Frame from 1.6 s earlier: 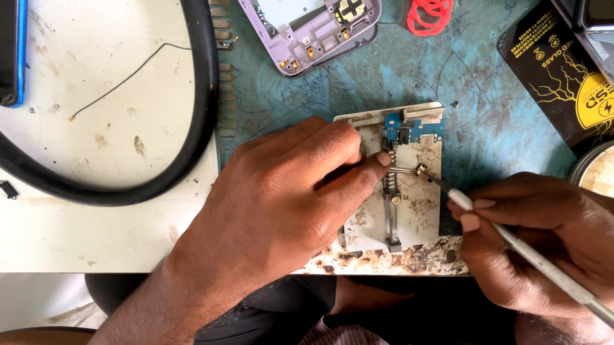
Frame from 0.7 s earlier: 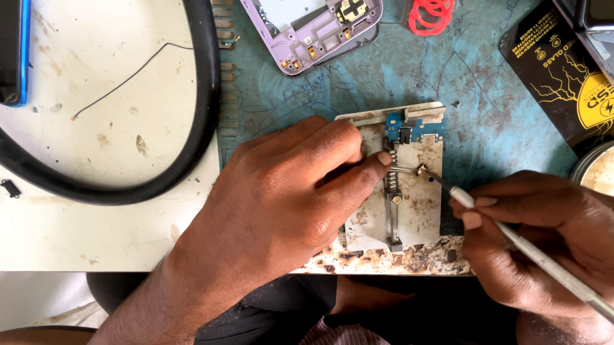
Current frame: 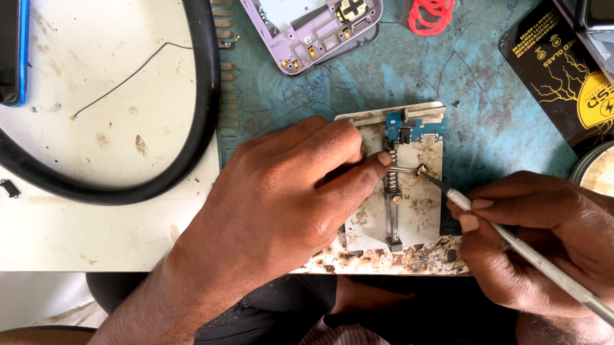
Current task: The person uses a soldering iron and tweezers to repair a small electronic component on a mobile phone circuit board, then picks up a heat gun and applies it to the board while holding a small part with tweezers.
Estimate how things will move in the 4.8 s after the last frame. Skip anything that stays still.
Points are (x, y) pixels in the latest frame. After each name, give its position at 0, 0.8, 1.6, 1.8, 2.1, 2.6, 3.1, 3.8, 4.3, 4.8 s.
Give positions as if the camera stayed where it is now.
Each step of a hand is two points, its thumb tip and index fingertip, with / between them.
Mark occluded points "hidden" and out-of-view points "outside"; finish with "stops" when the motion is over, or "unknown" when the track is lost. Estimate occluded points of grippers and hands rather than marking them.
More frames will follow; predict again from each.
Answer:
silver craft knife: (526, 251) (528, 250) (527, 250) (528, 251) (528, 248) (529, 247) (530, 248) (547, 241) (525, 257) (534, 239)
right hand: (475, 236)/(479, 205) (473, 240)/(470, 211) (475, 226)/(482, 204) (480, 224)/(492, 203) (473, 226)/(483, 202) (475, 223)/(483, 201) (479, 224)/(474, 207) (497, 214)/(516, 199) (475, 241)/(495, 204) (493, 214)/(525, 187)

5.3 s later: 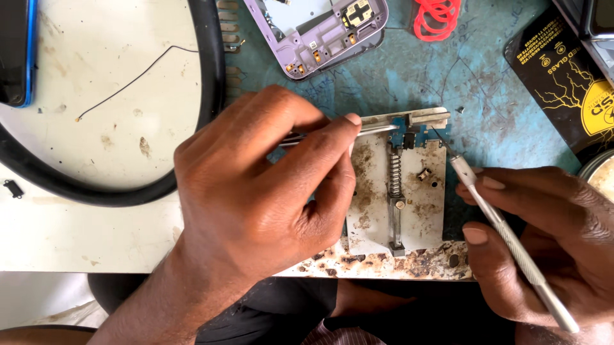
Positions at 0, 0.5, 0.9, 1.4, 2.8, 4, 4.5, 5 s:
silver craft knife: (505, 232) (507, 229) (508, 235) (516, 240) (542, 231) (554, 194) (547, 195) (542, 219)
curved metal tweezers: (321, 137) (318, 138) (323, 144) (337, 149) (346, 155) (370, 197) stops
left hand: (343, 135)/(348, 125) (349, 135)/(352, 130) (356, 141)/(363, 132) (368, 149)/(380, 134) (366, 151)/(383, 141) (384, 210)/(393, 191) (380, 205)/(389, 182) (377, 203)/(384, 183)
right hand: (478, 227)/(498, 181) (482, 223)/(500, 176) (481, 227)/(496, 186) (489, 225)/(505, 188) (507, 225)/(523, 196) (546, 204)/(554, 192) (532, 207)/(546, 193) (507, 207)/(525, 194)

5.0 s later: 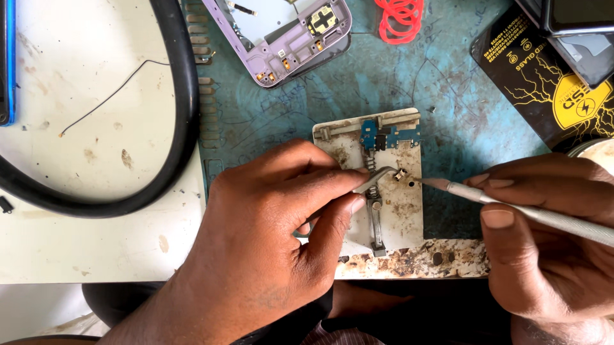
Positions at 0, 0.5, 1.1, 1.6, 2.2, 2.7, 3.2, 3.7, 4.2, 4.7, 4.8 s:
silver craft knife: (526, 211) (514, 209) (513, 208) (521, 210) outside outside outside outside (530, 245) (520, 242) (516, 246)
curved metal tweezers: (349, 194) (349, 194) (351, 198) (353, 195) (312, 171) (332, 181) (330, 179) (334, 173) (326, 173) stops
small metal charging port connector: (400, 174) (398, 175) (399, 175) (399, 172) (398, 151) (401, 169) (402, 165) (405, 152) (398, 160) stops
left hand: (358, 202)/(364, 182) (358, 203)/(364, 186) (362, 207)/(367, 188) (361, 202)/(367, 185) (328, 169)/(341, 147) (333, 181)/(340, 155) (333, 178)/(340, 153) (340, 173)/(354, 152) (331, 175)/(347, 158) (328, 173)/(344, 154) (327, 172)/(343, 153)
right hand: (490, 201)/(509, 187) (477, 201)/(496, 185) (477, 198)/(494, 182) (488, 200)/(503, 185) outside outside outside (580, 216)/(567, 208) (505, 273)/(520, 232) (500, 272)/(522, 233) (495, 264)/(526, 239)

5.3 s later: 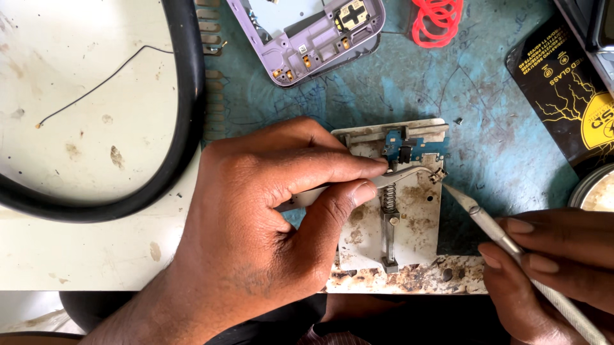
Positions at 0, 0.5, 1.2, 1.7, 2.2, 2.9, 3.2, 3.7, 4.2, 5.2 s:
silver craft knife: (520, 257) (521, 256) (549, 241) (545, 234) (545, 238) (543, 251) (563, 245) (521, 225) (520, 223) (518, 218)
curved metal tweezers: (355, 185) (355, 184) (382, 193) (409, 200) (411, 202) (413, 210) (395, 176) (390, 172) stops
small metal charging port connector: (437, 176) (440, 173) (459, 168) (452, 158) (453, 159) (459, 163) stops
left hand: (355, 186)/(381, 167) (354, 185)/(381, 167) (384, 205)/(411, 181) (404, 248)/(408, 216) (415, 233)/(407, 214) (412, 232)/(403, 223) (378, 184)/(402, 181) (373, 177)/(402, 169) (374, 174)/(404, 171) (373, 178)/(408, 167)
right hand: (489, 257)/(532, 246) (497, 254)/(530, 247) (512, 240)/(525, 250) (515, 230)/(531, 234) (506, 228)/(526, 238) (493, 228)/(533, 232) (515, 228)/(539, 219) (524, 240)/(534, 221) (519, 235)/(532, 222) (514, 228)/(521, 217)

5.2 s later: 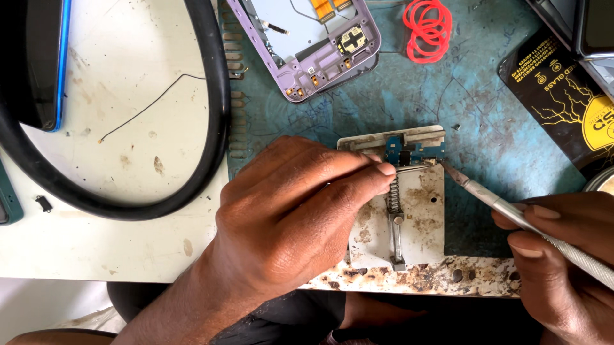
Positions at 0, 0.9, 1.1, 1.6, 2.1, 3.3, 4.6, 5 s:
silver craft knife: (530, 226) (532, 227) (527, 242) (525, 240) (526, 239) (530, 228) (533, 231) (535, 225)
curved metal tweezers: (376, 172) (374, 171) (374, 171) (372, 170) (374, 170) (369, 170) (373, 171) (362, 162)
left hand: (362, 179)/(384, 166) (360, 177)/(382, 166) (360, 178)/(382, 165) (369, 173)/(382, 163) (363, 173)/(382, 166) (370, 176)/(378, 165) (371, 177)/(380, 167) (360, 166)/(361, 161)
right hand: (525, 236)/(534, 225) (530, 242)/(543, 230) (523, 249)/(538, 225) (515, 247)/(527, 225) (522, 248)/(533, 233) (513, 234)/(537, 202) (517, 238)/(541, 212) (496, 214)/(521, 184)

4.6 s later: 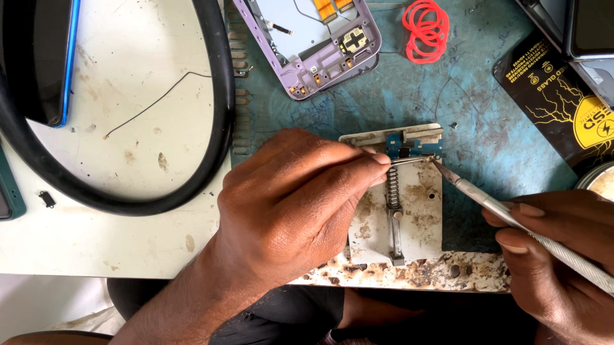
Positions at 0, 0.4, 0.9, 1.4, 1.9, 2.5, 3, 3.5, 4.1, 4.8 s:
silver craft knife: (526, 228) (528, 221) (531, 186) (574, 156) stops
curved metal tweezers: (374, 165) (365, 155) (355, 157) (368, 181) (501, 254) (488, 192) (485, 187) (535, 204) hidden hidden
left hand: (372, 172)/(381, 161) (363, 160)/(364, 154) (344, 167)/(355, 143) (363, 196)/(368, 196) (464, 329)/(470, 323) outside unknown
right hand: (510, 235)/(533, 210) (490, 211)/(513, 182) (487, 211)/(528, 186) (473, 237)/(518, 201) (508, 259)/(495, 234) (490, 202)/(508, 190) (493, 191)/(510, 179) (535, 229)/(556, 211) outside (403, 319)/(450, 222)

